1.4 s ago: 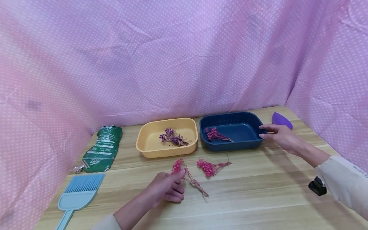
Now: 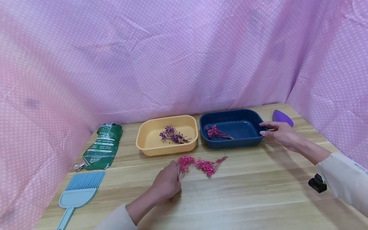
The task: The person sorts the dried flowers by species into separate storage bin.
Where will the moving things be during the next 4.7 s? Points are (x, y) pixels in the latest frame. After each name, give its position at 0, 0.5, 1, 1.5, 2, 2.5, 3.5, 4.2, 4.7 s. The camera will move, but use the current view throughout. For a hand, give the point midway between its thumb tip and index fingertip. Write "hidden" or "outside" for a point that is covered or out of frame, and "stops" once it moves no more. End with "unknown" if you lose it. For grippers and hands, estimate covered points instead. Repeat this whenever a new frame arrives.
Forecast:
long-stemmed pink dried flower sprig: (184, 166) (187, 165) (197, 146) (204, 132) (207, 124) (209, 122) (227, 129) stops
left hand: (176, 181) (181, 180) (195, 161) (205, 146) (208, 132) (210, 127) (216, 126) (210, 162) (207, 172)

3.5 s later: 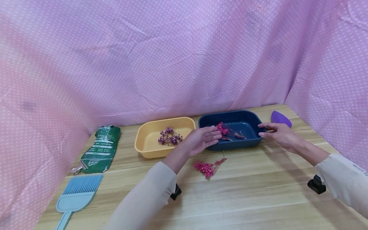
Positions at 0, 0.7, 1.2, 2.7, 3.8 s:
short pink dried flower sprig: (208, 168) (210, 169) (209, 168) (219, 138) (220, 133)
left hand: (214, 128) (210, 164) (206, 174) (219, 132) (212, 124)

